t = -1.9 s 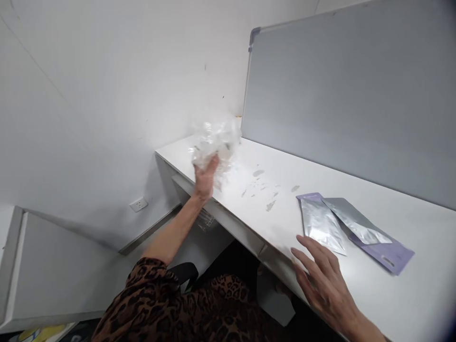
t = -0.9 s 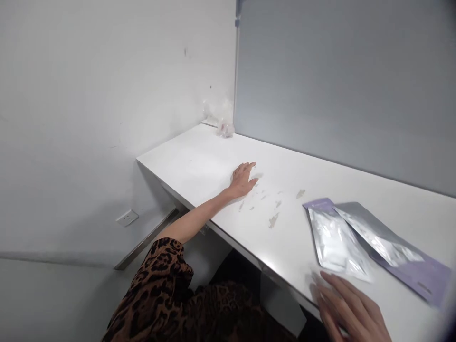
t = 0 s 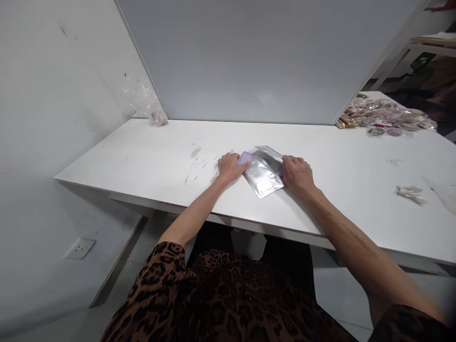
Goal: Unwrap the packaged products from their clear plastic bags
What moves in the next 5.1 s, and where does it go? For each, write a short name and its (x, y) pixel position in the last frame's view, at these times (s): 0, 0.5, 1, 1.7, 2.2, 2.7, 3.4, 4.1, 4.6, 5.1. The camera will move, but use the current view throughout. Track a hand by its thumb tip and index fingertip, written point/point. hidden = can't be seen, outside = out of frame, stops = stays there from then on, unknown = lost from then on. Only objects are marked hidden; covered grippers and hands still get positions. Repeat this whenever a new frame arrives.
silver and green foil pouches: (265, 172) (261, 170) (252, 172) (353, 158) (354, 131) (355, 111) (355, 111) (355, 111) (355, 111) hidden
purple sachet: (245, 158) (245, 158) (245, 158) (245, 158) (245, 158) (245, 158) (260, 180) (256, 166) (310, 135) (360, 107)
purple sachet: (289, 178) (289, 178) (289, 178) (289, 178) (289, 178) (289, 178) (288, 180) (271, 168) (321, 135) (362, 108)
left hand: (250, 163)/(240, 159) (238, 160)/(239, 163) (236, 145)/(236, 151) (240, 147)/(237, 148) (241, 148)/(237, 148) (243, 150)/(239, 150) (262, 178)/(253, 168) (252, 147)/(255, 159) (248, 143)/(253, 157) (248, 146)/(254, 159)
right hand: (284, 163)/(281, 161) (269, 172)/(275, 177) (254, 175)/(261, 169) (353, 161)/(357, 158) unknown

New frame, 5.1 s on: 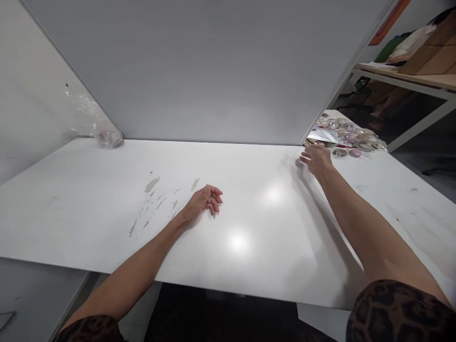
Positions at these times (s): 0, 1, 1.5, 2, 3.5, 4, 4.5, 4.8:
smooth clear plastic bag: hidden (97, 144) (97, 144) (100, 147) (150, 162) (241, 182) (230, 186) (219, 183)
red and white packets: hidden hidden hidden hidden (158, 163) (242, 185) (240, 182) (227, 180)
crinkled clear plastic bag: (109, 139) (109, 139) (109, 139) (108, 149) (172, 194) (162, 207) stops
left hand: (209, 185)/(220, 195) (126, 164)/(113, 159) (122, 145)/(99, 134) (120, 154)/(115, 149) (141, 160)/(145, 171) (230, 188)/(231, 183) (228, 184)/(225, 175) (200, 171)/(209, 171)
right hand: (298, 149)/(305, 149) (183, 266)/(167, 260) unknown

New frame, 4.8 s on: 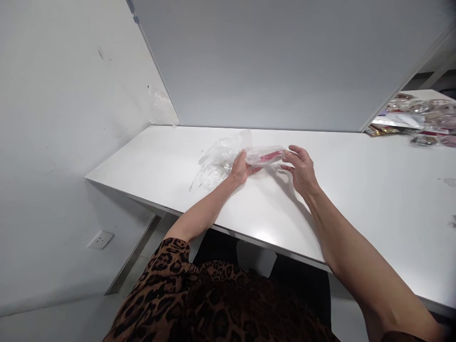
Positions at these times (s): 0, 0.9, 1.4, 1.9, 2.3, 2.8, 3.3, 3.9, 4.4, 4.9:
smooth clear plastic bag: (264, 156) (277, 168) (260, 162) (265, 161) (269, 155) (284, 170) (285, 171) (178, 139) (152, 165) (152, 165)
red and white packets: (270, 157) (269, 172) (265, 176) (275, 173) (281, 171) (281, 175) (291, 171) (303, 171) (298, 172) (321, 177)
crinkled clear plastic bag: (217, 161) (217, 161) (217, 161) (217, 161) (217, 161) (217, 161) (217, 161) (217, 161) (217, 161) (243, 161)
small gold item packet: hidden hidden hidden hidden hidden hidden hidden (231, 167) (231, 167) (243, 167)
left hand: (245, 147)/(252, 149) (258, 167)/(257, 158) (260, 163)/(260, 163) (266, 159)/(262, 155) (267, 160)/(268, 159) (264, 156)/(265, 157) (261, 153)/(262, 153) (154, 151)/(153, 146) (178, 166)/(160, 161) (233, 147)/(228, 154)
right hand: (285, 151)/(288, 147) (297, 153)/(301, 152) (262, 174)/(264, 155) (277, 162)/(286, 148) (270, 170)/(278, 152) (280, 159)/(286, 156) (291, 169)/(299, 151) (301, 167)/(307, 159) (301, 160)/(308, 154) (272, 164)/(272, 157)

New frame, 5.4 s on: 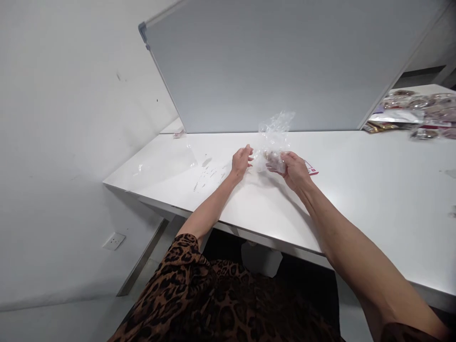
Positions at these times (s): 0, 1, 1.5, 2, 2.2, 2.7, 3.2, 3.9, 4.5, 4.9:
crinkled clear plastic bag: (273, 147) (263, 155) (253, 163) (251, 154) (253, 150) (246, 150) (241, 150) (244, 149) (245, 160) (230, 174)
small gold item packet: (274, 161) (260, 153) (250, 161) (271, 161) (272, 162) (266, 166) (259, 171) (257, 167) (255, 164) (254, 162)
small pink item packet: hidden (276, 152) (262, 166) (270, 171) (271, 170) (267, 178) hidden hidden (247, 175) (247, 177)
left hand: (249, 141)/(254, 151) (264, 155)/(263, 153) (246, 166)/(248, 165) (239, 166)/(238, 157) (229, 159)/(227, 159) (238, 178)/(246, 168) (244, 162)/(245, 166) (217, 154)/(221, 160) (241, 164)/(250, 162) (236, 162)/(243, 159)
right hand: (276, 153)/(279, 156) (287, 151)/(291, 153) (295, 152)/(297, 151) (269, 153)/(273, 154) (270, 151)/(276, 153) (265, 157)/(266, 156) (265, 156)/(263, 159) (273, 162)/(277, 154) (266, 161)/(271, 158) (259, 170)/(260, 159)

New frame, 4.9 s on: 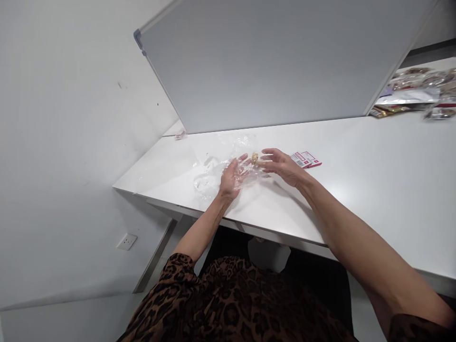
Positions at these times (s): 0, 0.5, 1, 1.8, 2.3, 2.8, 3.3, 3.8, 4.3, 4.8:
crinkled clear plastic bag: (228, 171) (224, 175) (222, 176) (226, 174) (224, 175) (208, 177) (184, 155) (180, 159) (177, 163) (166, 166)
small gold item packet: (254, 158) (253, 164) (249, 168) (269, 160) (276, 163) (284, 165) stops
small pink item packet: (248, 172) (248, 175) (247, 177) (256, 185) (251, 186) (286, 176) (286, 177) (284, 178) (284, 176) hidden
left hand: (236, 158)/(243, 155) (232, 159)/(238, 158) (221, 160)/(229, 160) (225, 168)/(220, 164) (226, 169)/(221, 166) (213, 158)/(208, 153) (169, 150)/(167, 150) unknown
right hand: (259, 165)/(261, 154) (260, 163)/(255, 158) (256, 171)/(256, 167) (274, 150)/(282, 149) (250, 195)/(248, 188) (290, 182)/(286, 180) (289, 180)/(285, 177) (289, 180)/(284, 178) (286, 181)/(282, 178) (285, 177)/(278, 173)

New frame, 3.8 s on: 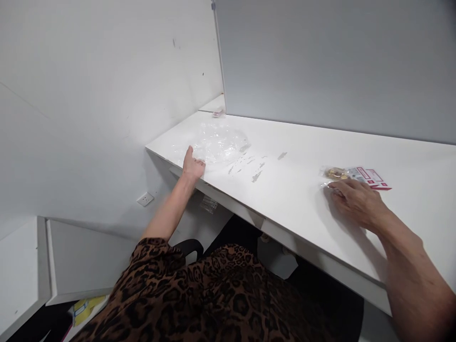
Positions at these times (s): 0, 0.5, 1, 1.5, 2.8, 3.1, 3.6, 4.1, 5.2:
red and white packets: (366, 179) (366, 179) (366, 179) (366, 172) (352, 175) (350, 177) (361, 176) (351, 172) (373, 185)
crinkled clear plastic bag: (222, 136) (216, 139) (206, 139) stops
small gold item packet: (336, 174) (336, 174) (336, 174) (340, 170) (337, 159) (325, 161) (323, 163) (317, 158) (312, 151)
small pink item packet: (328, 188) (330, 187) hidden hidden (332, 174) (324, 171) (324, 175) (319, 170) (315, 163)
right hand: (334, 193)/(326, 188) (332, 192)/(326, 187) (336, 188)/(327, 181) (390, 165)/(397, 170) (373, 157)/(376, 169) (350, 163)/(354, 160) (365, 182)/(388, 182) (350, 170)/(370, 171) (366, 193)/(383, 195)

